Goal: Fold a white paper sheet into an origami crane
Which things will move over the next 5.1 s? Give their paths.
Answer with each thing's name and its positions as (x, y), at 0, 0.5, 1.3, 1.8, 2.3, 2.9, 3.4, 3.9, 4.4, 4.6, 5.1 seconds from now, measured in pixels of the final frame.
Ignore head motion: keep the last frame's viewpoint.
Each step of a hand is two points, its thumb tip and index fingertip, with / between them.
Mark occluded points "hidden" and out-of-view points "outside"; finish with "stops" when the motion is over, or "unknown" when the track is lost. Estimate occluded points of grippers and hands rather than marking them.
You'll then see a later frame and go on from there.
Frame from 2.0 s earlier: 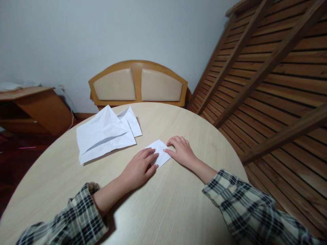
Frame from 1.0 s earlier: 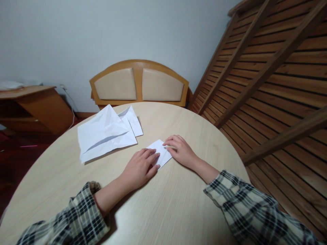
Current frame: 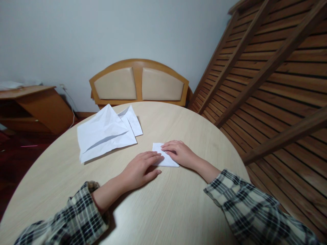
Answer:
small folded white origami paper: (164, 155) (165, 157) (165, 157) (164, 157) (162, 157) (159, 158) (158, 158) (158, 159) (158, 159) (158, 158) (159, 156)
left hand: (159, 171)/(164, 159) (160, 170)/(164, 159) (160, 170)/(161, 165) (158, 166)/(160, 164) (156, 158)/(155, 162) (152, 158)/(150, 158) (152, 158)/(154, 153) (152, 159)/(151, 156) (152, 161)/(151, 167) (151, 167)/(151, 171) (156, 169)/(157, 158)
right hand: (166, 151)/(160, 151) (167, 152)/(160, 153) (168, 152)/(163, 153) (170, 152)/(166, 153) (168, 153)/(164, 154) (164, 159)/(160, 156) stops

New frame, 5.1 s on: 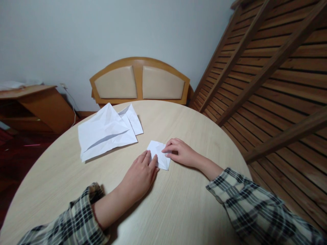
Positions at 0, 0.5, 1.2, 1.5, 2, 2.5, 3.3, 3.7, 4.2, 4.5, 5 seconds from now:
left hand: (157, 168)/(158, 157) (159, 169)/(157, 154) (152, 172)/(156, 163) (152, 172)/(159, 163) (151, 174)/(160, 165) (151, 175)/(160, 166) (152, 178)/(162, 171) (153, 169)/(162, 165) (152, 166)/(155, 154) stops
right hand: (166, 156)/(162, 153) (166, 153)/(162, 153) (166, 153)/(162, 153) (166, 153)/(162, 152) (166, 153)/(162, 153) (166, 153)/(162, 153) (166, 152)/(163, 152) (166, 153)/(163, 153) (166, 153)/(162, 152) (167, 152)/(162, 150) (165, 146)/(164, 148)

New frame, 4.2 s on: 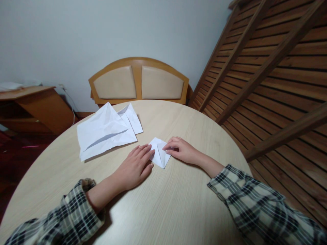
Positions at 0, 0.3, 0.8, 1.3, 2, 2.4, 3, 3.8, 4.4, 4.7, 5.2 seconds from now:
small folded white origami paper: (159, 152) (159, 152) (160, 152) (160, 152) (159, 153) (159, 153) (159, 153) (162, 162) stops
left hand: (152, 165)/(155, 152) (152, 165)/(155, 153) (153, 165)/(156, 153) (153, 165)/(155, 153) (153, 164)/(156, 149) (155, 159)/(155, 140) (152, 152)/(153, 148) (151, 162)/(158, 155) (150, 161)/(158, 155) (149, 161)/(157, 155) (156, 176)/(157, 156)
right hand: (166, 151)/(163, 151) (167, 151)/(162, 148) (165, 144)/(165, 146) (169, 148)/(165, 147) (166, 152)/(159, 151) (165, 153)/(158, 152) (166, 152)/(160, 152) (167, 157)/(161, 157) (171, 171)/(164, 161) (171, 170)/(164, 161) (170, 166)/(165, 161)

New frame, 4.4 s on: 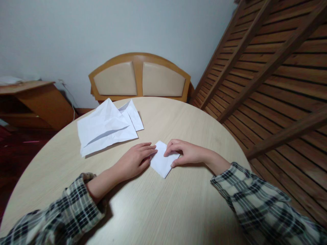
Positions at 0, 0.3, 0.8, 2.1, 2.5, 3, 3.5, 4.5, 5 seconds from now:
small folded white origami paper: (162, 159) (162, 159) (162, 160) (163, 160) (162, 159) (162, 159) (161, 157) (160, 155) (161, 151)
left hand: (150, 158)/(159, 152) (150, 158)/(158, 152) (156, 173)/(158, 153) (153, 156)/(158, 153) (154, 162)/(158, 153) (151, 156)/(158, 151) (150, 152)/(156, 146) (147, 150)/(152, 148) (150, 145)/(147, 152)
right hand: (171, 167)/(164, 158) (172, 166)/(165, 158) (171, 162)/(165, 158) (172, 159)/(164, 158) (173, 158)/(164, 158) (171, 155)/(163, 155) (169, 149)/(168, 154) (167, 145)/(170, 151) (167, 143)/(173, 149)

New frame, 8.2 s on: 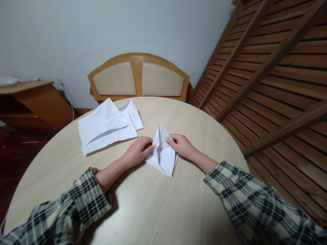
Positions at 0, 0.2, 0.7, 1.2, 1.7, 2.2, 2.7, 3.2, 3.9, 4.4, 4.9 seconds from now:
right hand: (165, 140)/(170, 146) (165, 140)/(169, 146) (164, 140)/(169, 146) (164, 141)/(170, 147) (164, 141)/(170, 147) (168, 138)/(170, 145) (169, 147)/(162, 146) (167, 146)/(163, 145) (163, 145)/(163, 146) (162, 144)/(164, 146) (163, 145)/(165, 147)

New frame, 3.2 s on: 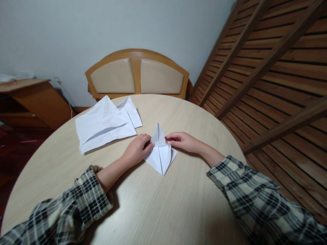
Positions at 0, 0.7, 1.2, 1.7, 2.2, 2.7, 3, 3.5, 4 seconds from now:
right hand: (167, 143)/(163, 143) (163, 142)/(163, 143) (162, 141)/(164, 144) (162, 142)/(165, 145) (163, 137)/(162, 141) (165, 137)/(163, 140) (166, 137)/(162, 139) (168, 131)/(163, 138) (164, 140)/(159, 139)

